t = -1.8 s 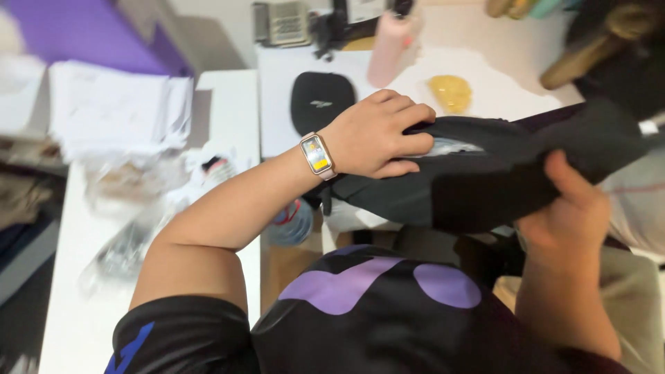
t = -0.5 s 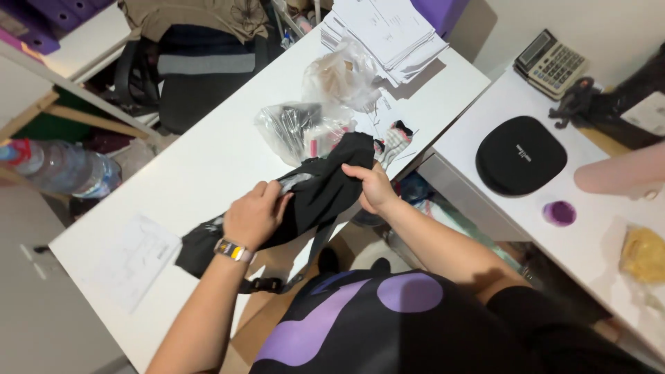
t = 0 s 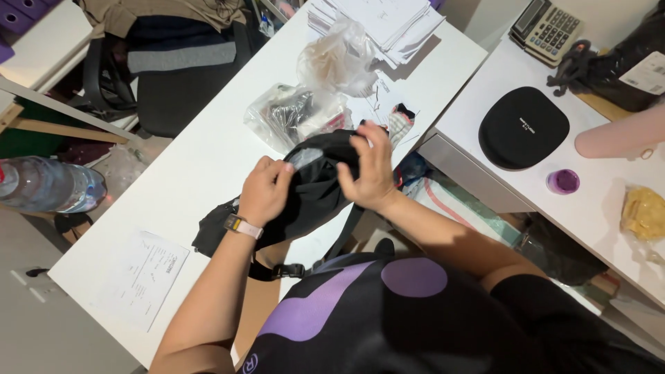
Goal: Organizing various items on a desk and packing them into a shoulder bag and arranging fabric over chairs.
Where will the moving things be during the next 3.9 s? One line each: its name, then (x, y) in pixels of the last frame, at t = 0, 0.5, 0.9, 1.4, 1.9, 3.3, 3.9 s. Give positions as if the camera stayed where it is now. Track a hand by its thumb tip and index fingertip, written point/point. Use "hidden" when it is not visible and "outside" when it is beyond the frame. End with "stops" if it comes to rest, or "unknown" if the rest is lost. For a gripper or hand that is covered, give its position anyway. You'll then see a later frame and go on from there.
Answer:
black shoulder bag: (296, 195) (304, 201) (301, 199) (308, 197) (314, 195) (326, 191) (325, 200)
clear plastic bag of dark items: (293, 114) (293, 114) (284, 115) (298, 88) (460, 36) (452, 84) (452, 84)
patterned socks: (399, 123) (399, 123) (399, 123) (399, 123) (399, 123) (409, 106) (317, 159)
left hand: (292, 169)/(287, 174) (307, 203)/(294, 171) (312, 209)/(294, 170) (315, 204)/(301, 175) (319, 203)/(302, 175) (315, 198)/(307, 182) (314, 186)/(307, 165)
right hand: (344, 162)/(357, 135) (323, 141)/(331, 117) (329, 136)/(331, 116) (311, 51)/(313, 59) outside (409, 136)/(405, 120) (346, 185)/(315, 178)

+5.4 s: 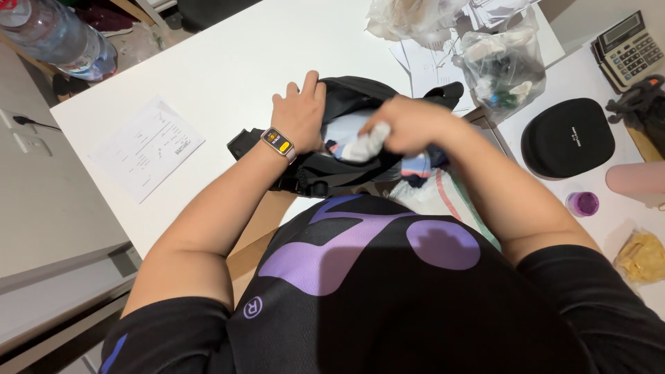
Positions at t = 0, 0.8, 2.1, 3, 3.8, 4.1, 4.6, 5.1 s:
black shoulder bag: (341, 135) (339, 141) (349, 114) (338, 119) (316, 107) (314, 111) (306, 117) (308, 130)
patterned socks: (369, 143) (346, 139) (350, 106) hidden hidden hidden hidden hidden
shiny teal packet: hidden hidden hidden hidden (337, 122) (325, 127) (322, 146) (319, 151)
left hand: (322, 148)/(314, 95) (302, 105)/(324, 95) (336, 141)/(316, 131) (325, 171)/(306, 121) (319, 130)/(320, 128) (315, 165)/(293, 119) (292, 76)/(291, 92) (295, 166)/(289, 159)
right hand: (389, 139)/(360, 134) (348, 135)/(329, 99) (369, 128)/(349, 92) (372, 149)/(361, 131) (361, 134)/(324, 83) (357, 143)/(323, 91) (343, 151)/(322, 139) (338, 154)/(321, 132)

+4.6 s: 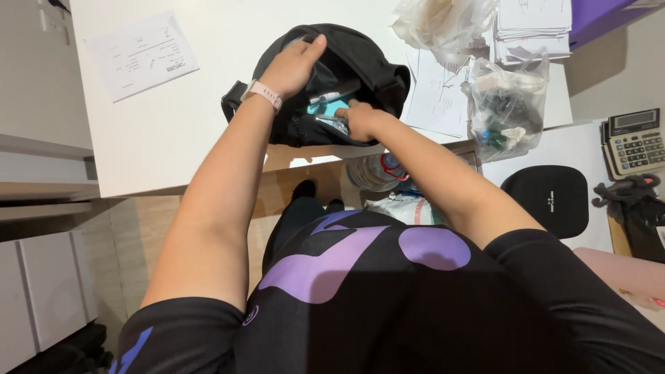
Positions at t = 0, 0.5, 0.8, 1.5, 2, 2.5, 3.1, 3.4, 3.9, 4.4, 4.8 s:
black shoulder bag: (324, 87) (322, 102) (323, 101) (305, 90) stops
pink water bottle: (629, 277) (629, 277) (629, 277) (629, 277) (629, 277) (629, 277) outside outside outside outside outside
small purple cup: (564, 300) (564, 300) (564, 300) (564, 300) (564, 300) (564, 300) (564, 300) (564, 300) (564, 300) (564, 300) (587, 321)
left hand: (322, 39)/(315, 56) (300, 136)/(296, 127) (300, 130)/(299, 123) (346, 137)/(349, 112) (480, 161)/(485, 149) (555, 235)/(551, 228) (582, 243)/(573, 236) (585, 242)/(573, 234) (576, 267)/(563, 268) (645, 345)/(642, 336) (618, 343)/(652, 332)
right hand: (353, 133)/(334, 115) (347, 136)/(336, 107) (344, 126)/(329, 97) (345, 145)/(343, 117) (465, 156)/(466, 147) (659, 281)/(658, 279) outside outside outside outside (628, 373)/outside

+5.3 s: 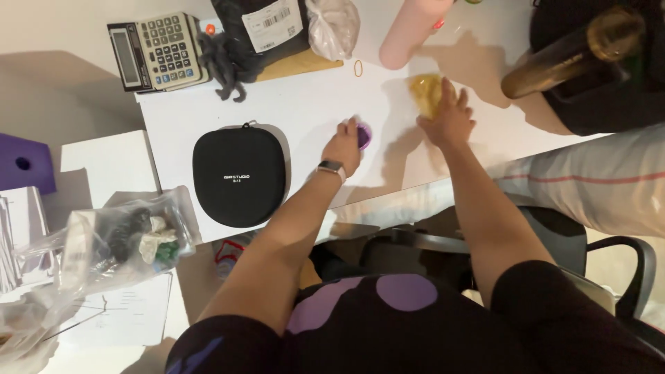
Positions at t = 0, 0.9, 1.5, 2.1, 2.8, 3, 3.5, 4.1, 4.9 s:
clear plastic bag of dark items: (127, 239) (127, 239) (127, 239) (127, 239) (127, 239) (41, 271) outside stops
small purple cup: (361, 135) (384, 125) (389, 149) stops
plastic bag of yellow food: (428, 96) (422, 123) stops
black headphone case: (239, 176) (239, 176) (234, 186) (306, 174) outside stops
left hand: (359, 150)/(352, 118) (225, 266)/(196, 246) (226, 222)/(198, 216) (242, 275)/(221, 246) outside outside outside outside outside
right hand: (420, 123)/(447, 78) (378, 123)/(379, 109) (248, 196)/(273, 177) (313, 168)/(314, 152) outside outside outside outside outside

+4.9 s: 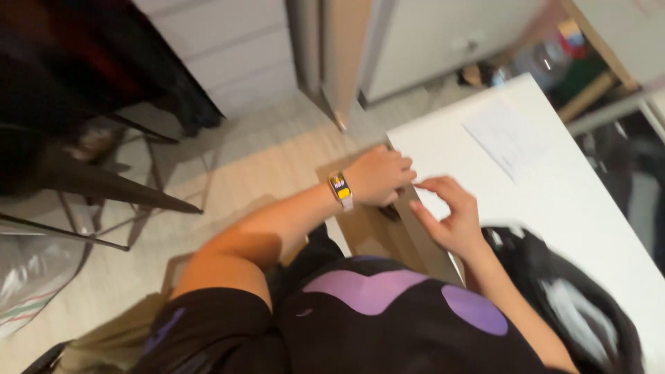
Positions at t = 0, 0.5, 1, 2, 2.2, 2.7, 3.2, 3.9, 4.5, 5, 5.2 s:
left hand: (396, 192)/(405, 183) (280, 192)/(282, 179) (251, 129)/(253, 119) (269, 126)/(270, 123) (278, 127)/(281, 120) (272, 220)/(286, 215) (236, 332)/(248, 332) outside outside outside outside
right hand: (414, 202)/(419, 186) (282, 190)/(284, 180) (259, 124)/(262, 123) (284, 131)/(285, 132) (293, 127)/(293, 127) (304, 223)/(305, 223) (267, 323)/(265, 325) outside outside outside outside

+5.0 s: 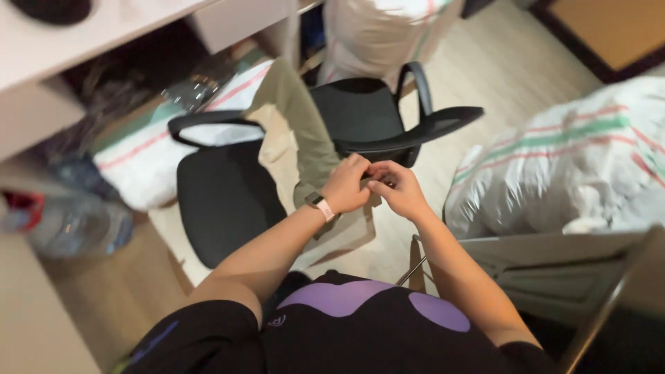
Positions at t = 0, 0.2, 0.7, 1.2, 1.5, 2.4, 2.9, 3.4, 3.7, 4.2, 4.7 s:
black office chair: (239, 197) (258, 199) (258, 193) (237, 202) (216, 216) (202, 247) (176, 280) (183, 263) stops
olive jacket with cream lining: (296, 140) (315, 137) (317, 150) (272, 206) (199, 273) (163, 336) outside (283, 264) stops
black mesh-back office chair: (379, 119) (379, 119) (379, 119) (379, 119) (379, 119) (379, 119) (379, 119) (391, 150) (388, 138) (386, 149) (340, 163)
left hand: (370, 187)/(369, 173) (364, 191)/(335, 159) (335, 215)/(332, 189) (320, 219)/(311, 181) (266, 269)/(259, 239) (249, 298)/(248, 294) (243, 321)/(237, 318) (366, 208)/(356, 189) (421, 184)/(428, 162) (415, 188)/(413, 184) (375, 207)/(376, 199)
right hand: (371, 185)/(370, 171) (353, 205)/(346, 167) (341, 230)/(337, 208) (282, 294)/(272, 279) (275, 273)/(264, 254) (273, 283)/(255, 275) (258, 299)/(244, 294) (398, 191)/(401, 183) (459, 160)/(461, 164) (461, 160)/(468, 156) (417, 163)/(420, 159)

